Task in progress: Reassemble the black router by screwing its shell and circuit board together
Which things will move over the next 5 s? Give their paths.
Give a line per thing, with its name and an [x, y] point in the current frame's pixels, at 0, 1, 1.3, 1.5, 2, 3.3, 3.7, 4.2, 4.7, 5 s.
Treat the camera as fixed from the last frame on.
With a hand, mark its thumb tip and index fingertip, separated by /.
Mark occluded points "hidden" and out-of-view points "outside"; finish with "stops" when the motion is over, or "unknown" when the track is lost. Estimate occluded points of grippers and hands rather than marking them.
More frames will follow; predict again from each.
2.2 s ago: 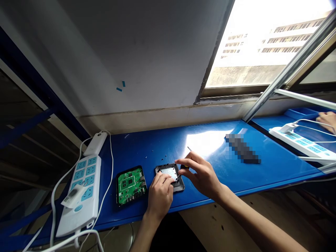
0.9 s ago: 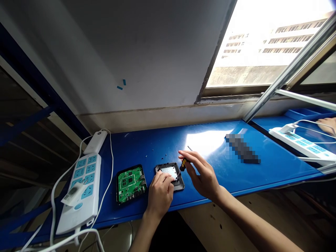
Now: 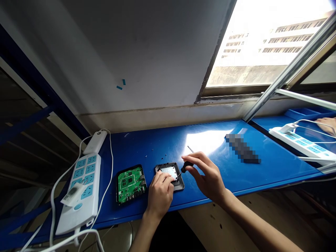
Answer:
black and yellow screwdriver: [184, 168] [185, 170] [187, 167] [184, 168] [183, 168] [183, 165] [183, 163] [166, 144] [169, 147] [178, 152]
left hand: [168, 181]/[175, 181] [168, 181]/[176, 180] [168, 181]/[175, 180] [167, 181]/[176, 181] [168, 181]/[175, 180] [168, 181]/[175, 181] [165, 182]/[173, 180] [159, 184]/[165, 180] [161, 184]/[163, 178] [161, 183]/[158, 175]
right hand: [188, 166]/[183, 158] [192, 168]/[182, 159] [185, 167]/[185, 162] [193, 166]/[184, 156] [190, 167]/[182, 158] [185, 163]/[182, 158] [181, 166]/[178, 157] [165, 145]/[163, 136] [168, 147]/[169, 139] [180, 151]/[184, 144]

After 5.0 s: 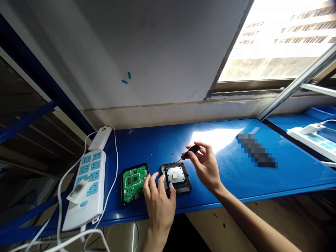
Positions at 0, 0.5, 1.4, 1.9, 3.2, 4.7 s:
black and yellow screwdriver: [188, 153] [188, 160] [190, 160] [190, 160] [189, 160] [166, 154]
right hand: [190, 152]/[194, 145] [192, 156]/[196, 151] [194, 158]/[198, 152] [193, 159]/[198, 153] [193, 158]/[198, 153] [166, 156]/[161, 146]

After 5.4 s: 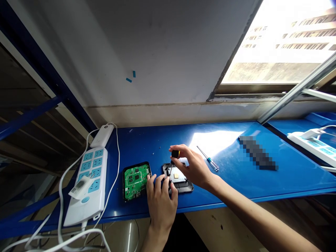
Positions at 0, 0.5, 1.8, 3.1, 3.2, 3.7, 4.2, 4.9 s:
black and yellow screwdriver: [175, 155] [176, 163] [173, 164] [174, 163] [174, 166] [174, 163] [172, 164] [170, 164]
right hand: [173, 158]/[170, 149] [178, 163]/[172, 153] [174, 167]/[165, 154] [175, 167]/[169, 152] [173, 167]/[169, 158] [172, 164]/[169, 154] [174, 163]/[169, 156] [171, 166]/[166, 157]

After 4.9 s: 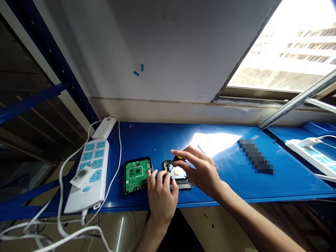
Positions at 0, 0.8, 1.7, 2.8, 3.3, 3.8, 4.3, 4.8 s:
black and yellow screwdriver: [176, 160] [176, 161] [175, 163] [176, 160] [207, 164] [205, 167] [203, 163] [203, 163]
green circuit board: [138, 175] [138, 175] [138, 175] [138, 175] [138, 175] [138, 175] [138, 174] [161, 172]
black router shell tray: [138, 176] [138, 176] [138, 176] [138, 176] [138, 176] [138, 176] [138, 176] [162, 174]
black router shell with metal plate: [177, 175] [178, 176] [177, 175] [178, 178] [185, 177] [203, 178] [206, 170] [206, 170]
left hand: [171, 179]/[172, 173] [171, 179]/[171, 173] [171, 179]/[171, 174] [171, 179]/[171, 174] [175, 180]/[175, 172] [186, 180]/[187, 173] [139, 194]/[137, 187] [161, 190]/[161, 181]
right hand: [176, 161]/[172, 153] [180, 164]/[171, 151] [173, 164]/[170, 157] [175, 162]/[170, 155] [207, 151]/[206, 148] [200, 155]/[200, 153] [213, 166]/[211, 163] [204, 178]/[199, 172]

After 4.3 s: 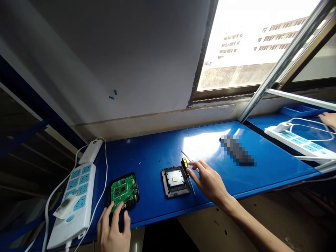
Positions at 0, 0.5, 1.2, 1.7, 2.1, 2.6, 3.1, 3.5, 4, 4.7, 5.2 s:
green circuit board: [124, 192] [145, 185] [149, 184] [149, 184] [151, 183] [150, 182] [150, 182] [150, 179] [150, 179] [148, 177] [148, 185]
black router shell tray: [124, 193] [146, 187] [147, 185] [144, 185] [143, 186] [142, 187] [137, 188] [132, 189] [128, 191] stops
left hand: [125, 212]/[123, 205] [145, 203]/[145, 195] [147, 200]/[139, 175] [144, 201]/[140, 168] [144, 202]/[141, 167] [145, 201]/[140, 169] [145, 196]/[140, 168] [144, 193]/[139, 166] [146, 195]/[137, 166] [142, 190]/[135, 163] [141, 200]/[132, 166]
right hand: [188, 169]/[189, 166] [181, 183]/[177, 178] [165, 198]/[159, 178] [165, 196]/[161, 181] [168, 196]/[161, 179] [162, 200]/[156, 176] [158, 190]/[154, 172] [161, 178]/[152, 169] [162, 179]/[151, 166] [157, 184]/[149, 163] [159, 203]/[153, 163]

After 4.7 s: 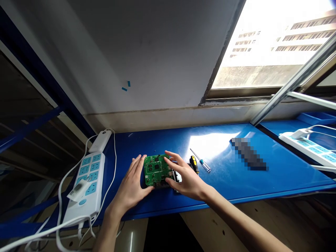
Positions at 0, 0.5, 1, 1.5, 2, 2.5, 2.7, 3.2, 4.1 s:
green circuit board: [158, 171] [162, 178] [164, 188] [164, 189] [164, 190] [164, 189] [166, 189] [169, 188] [181, 205]
left hand: [151, 183]/[145, 156] [153, 193]/[147, 159] [154, 204]/[145, 164] [153, 204]/[145, 164] [152, 204]/[145, 165] [161, 206]/[158, 171] [161, 201]/[167, 171] [158, 197]/[168, 169] [173, 221]/[166, 174]
right hand: [168, 178]/[162, 157] [171, 197]/[171, 157] [174, 209]/[179, 162] [174, 209]/[180, 164] [175, 211]/[180, 167] [173, 208]/[177, 168] [172, 207]/[176, 169] [171, 206]/[176, 169] [164, 236]/[175, 166]

